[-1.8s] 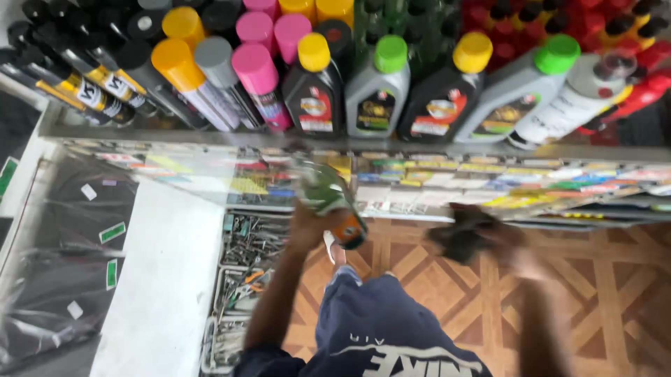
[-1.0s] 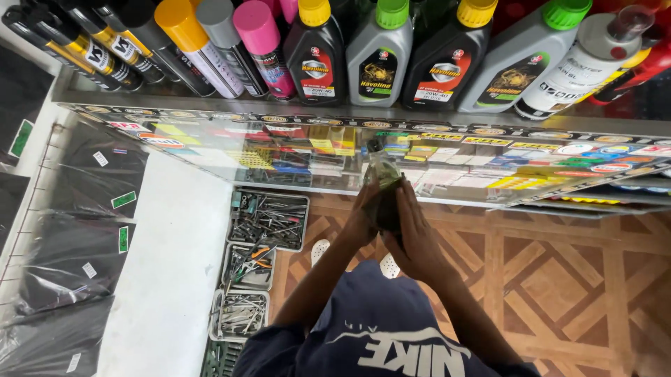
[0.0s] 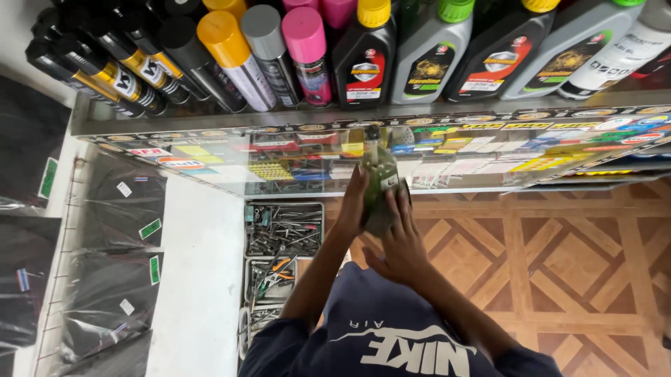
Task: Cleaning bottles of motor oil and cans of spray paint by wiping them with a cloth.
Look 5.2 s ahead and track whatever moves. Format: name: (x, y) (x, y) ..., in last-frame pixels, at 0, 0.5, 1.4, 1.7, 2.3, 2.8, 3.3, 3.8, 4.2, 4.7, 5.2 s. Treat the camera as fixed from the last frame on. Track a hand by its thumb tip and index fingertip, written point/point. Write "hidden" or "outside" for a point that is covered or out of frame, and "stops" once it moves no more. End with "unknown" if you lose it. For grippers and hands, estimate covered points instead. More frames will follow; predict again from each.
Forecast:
clear bottle of green oil with black cap: (379, 178) (359, 181) (409, 178) (424, 176) (421, 164) (407, 163) (414, 165) (414, 173) (399, 172) (416, 170) (405, 178)
dark wiping cloth: (386, 213) (361, 191) (419, 225) (441, 168) (433, 207) (421, 173) (429, 162) (437, 174) (415, 187) (417, 216) (437, 201)
left hand: (373, 164)/(367, 153) (349, 168)/(368, 161) (389, 161)/(404, 174) (413, 172)/(418, 166) (425, 166)/(410, 142) (409, 173)/(392, 149) (415, 175)/(418, 165) (429, 180)/(409, 164) (392, 177)/(384, 157) (428, 183)/(402, 142) (434, 182)/(406, 156)
right hand: (361, 244)/(373, 208) (342, 218)/(367, 179) (412, 255)/(425, 208) (415, 197)/(434, 158) (410, 221)/(432, 192) (403, 218)/(419, 171) (409, 195)/(417, 168) (424, 217)/(428, 179) (403, 229)/(415, 181) (426, 210)/(414, 202) (421, 209)/(423, 201)

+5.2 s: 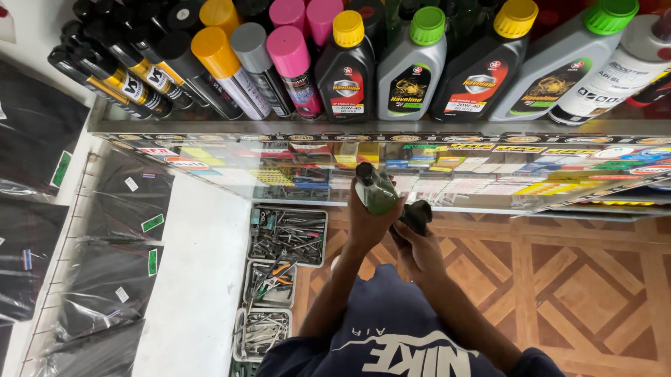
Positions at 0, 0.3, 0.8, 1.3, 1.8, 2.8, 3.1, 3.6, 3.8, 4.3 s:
clear bottle of green oil with black cap: (376, 194) (374, 191) (390, 196) (375, 190) (406, 212) (439, 207) (461, 198) (488, 191) (474, 184) (433, 179)
dark wiping cloth: (415, 218) (411, 210) (400, 180) (403, 230) (402, 166) (466, 195) (467, 223) (472, 224) (474, 224) (465, 213)
left hand: (403, 199)/(378, 172) (403, 199)/(376, 177) (398, 207)/(384, 186) (390, 194)/(366, 166) (417, 216)/(411, 192) (459, 219)/(427, 192) (477, 213)/(452, 181) (502, 207)/(482, 172) (488, 200)/(465, 164) (454, 198)/(429, 162)
right hand: (398, 225)/(402, 216) (394, 223)/(395, 212) (391, 218)/(395, 168) (408, 227)/(407, 220) (405, 200)/(404, 160) (464, 229)/(453, 209) (464, 238)/(457, 216) (491, 215)/(471, 208) (481, 214)/(464, 208) (478, 197)/(468, 200)

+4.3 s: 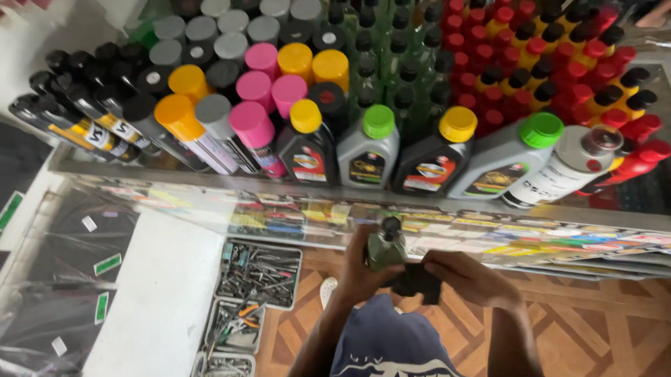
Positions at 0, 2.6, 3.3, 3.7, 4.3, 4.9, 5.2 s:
clear bottle of green oil with black cap: (386, 247) outside outside outside outside (363, 8) (360, 17)
dark wiping cloth: (417, 282) hidden hidden hidden outside outside outside
left hand: (404, 269)/(384, 229) outside outside outside outside (353, 22)/(349, 12) (343, 23)/(339, 25)

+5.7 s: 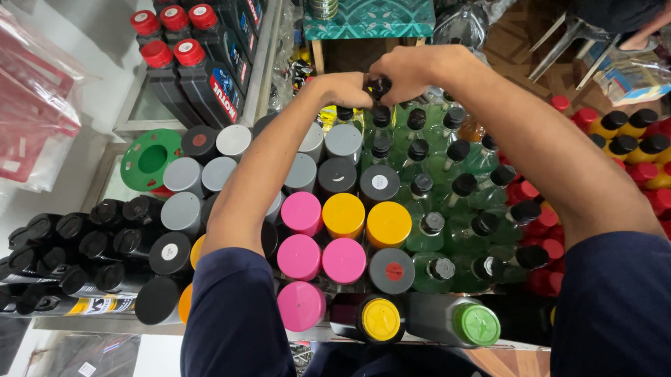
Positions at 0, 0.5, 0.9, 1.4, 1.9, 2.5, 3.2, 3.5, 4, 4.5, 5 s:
dark wiping cloth: (383, 83) (400, 65) (411, 55) (415, 57) (422, 55) (428, 48) (428, 125) (427, 177) (427, 312) outside outside
left hand: (364, 104)/(364, 106) (369, 99)/(370, 101) (372, 97)/(373, 98) (377, 96)/(387, 88) (380, 95)/(379, 95) (394, 79)/(378, 77) unknown
right hand: (389, 104)/(379, 81) (405, 84)/(402, 62) (412, 75)/(410, 51) (418, 76)/(415, 52) (425, 72)/(421, 51) (426, 61)/(417, 48) unknown

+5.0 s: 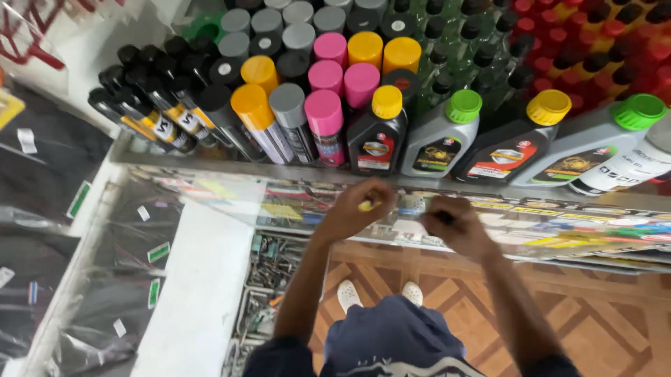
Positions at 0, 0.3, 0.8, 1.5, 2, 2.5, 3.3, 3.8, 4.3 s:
dark wiping cloth: (440, 218) (438, 264) (490, 116) hidden hidden hidden (438, 211) (472, 319) (464, 265)
spray paint can with pink cap: (361, 85) (361, 85) (361, 85) (346, 83) (336, 54) (326, 3) (299, 227) (378, 253) (399, 263)
left hand: (388, 218)/(389, 202) (412, 265)/(420, 245) (389, 234)/(392, 226) (307, 207)/(312, 201) (314, 172)/(284, 158) (356, 38)/outside (314, 252)/(317, 217) (403, 278)/(393, 243) (412, 260)/(403, 247)
right hand: (427, 228)/(433, 231) (425, 271)/(423, 266) (463, 129)/(451, 103) (346, 100)/(350, 75) (336, 52)/(349, 30) (349, 20)/outside (429, 226)/(412, 228) (468, 303)/(459, 289) (471, 271)/(487, 232)

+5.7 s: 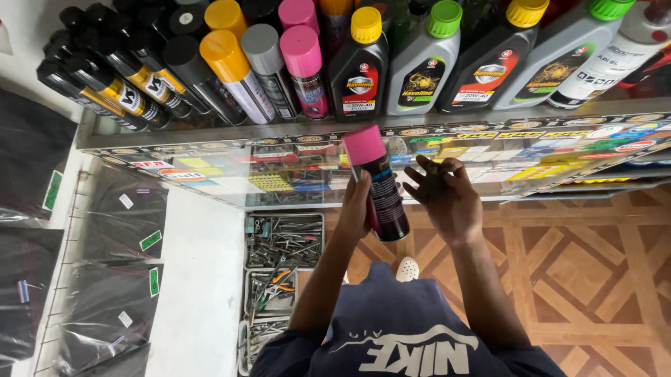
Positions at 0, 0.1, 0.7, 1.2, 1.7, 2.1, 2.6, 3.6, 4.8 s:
dark wiping cloth: (432, 185) (432, 181) (426, 184) (378, 207) (377, 205) (333, 197) (394, 203) (399, 179) (390, 221)
spray paint can with pink cap: (377, 184) (373, 188) (365, 200) (367, 198) (365, 196) (407, 192) (374, 182) (385, 198) (375, 188)
left hand: (366, 171)/(377, 163) (361, 177)/(372, 169) (355, 185)/(357, 176) (365, 183)/(369, 175) (353, 177)/(366, 186) (425, 188)/(405, 174) (384, 174)/(376, 164) (360, 180)/(379, 187) (366, 179)/(368, 167)
right hand: (448, 177)/(447, 167) (450, 173)/(443, 163) (434, 181)/(424, 155) (369, 241)/(377, 197) (375, 225)/(372, 206) (353, 173)/(325, 174) (401, 199)/(401, 182) (372, 241)/(385, 183) (385, 274)/(384, 229)

